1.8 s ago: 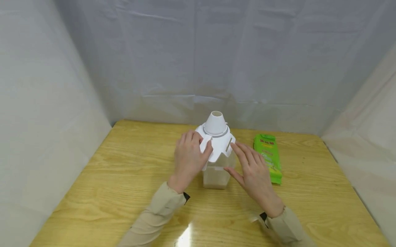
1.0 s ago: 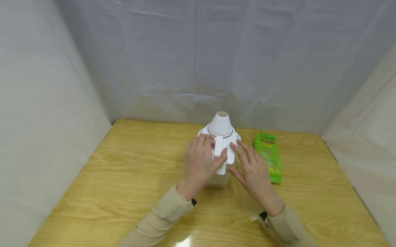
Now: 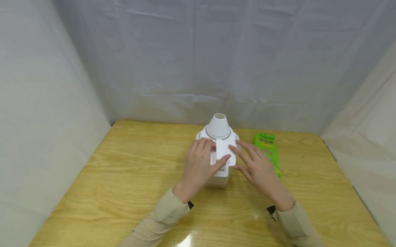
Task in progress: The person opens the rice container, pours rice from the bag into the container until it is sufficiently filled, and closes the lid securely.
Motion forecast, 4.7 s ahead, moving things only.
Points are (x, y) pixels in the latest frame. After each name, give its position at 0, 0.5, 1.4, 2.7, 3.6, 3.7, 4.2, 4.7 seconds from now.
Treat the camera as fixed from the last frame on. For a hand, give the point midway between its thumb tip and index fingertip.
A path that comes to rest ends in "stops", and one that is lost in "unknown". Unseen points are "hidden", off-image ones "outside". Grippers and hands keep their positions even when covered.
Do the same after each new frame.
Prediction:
left hand: (216, 151) (215, 152) (203, 146) (200, 146) stops
right hand: (226, 155) (225, 156) (225, 157) (209, 153) stops

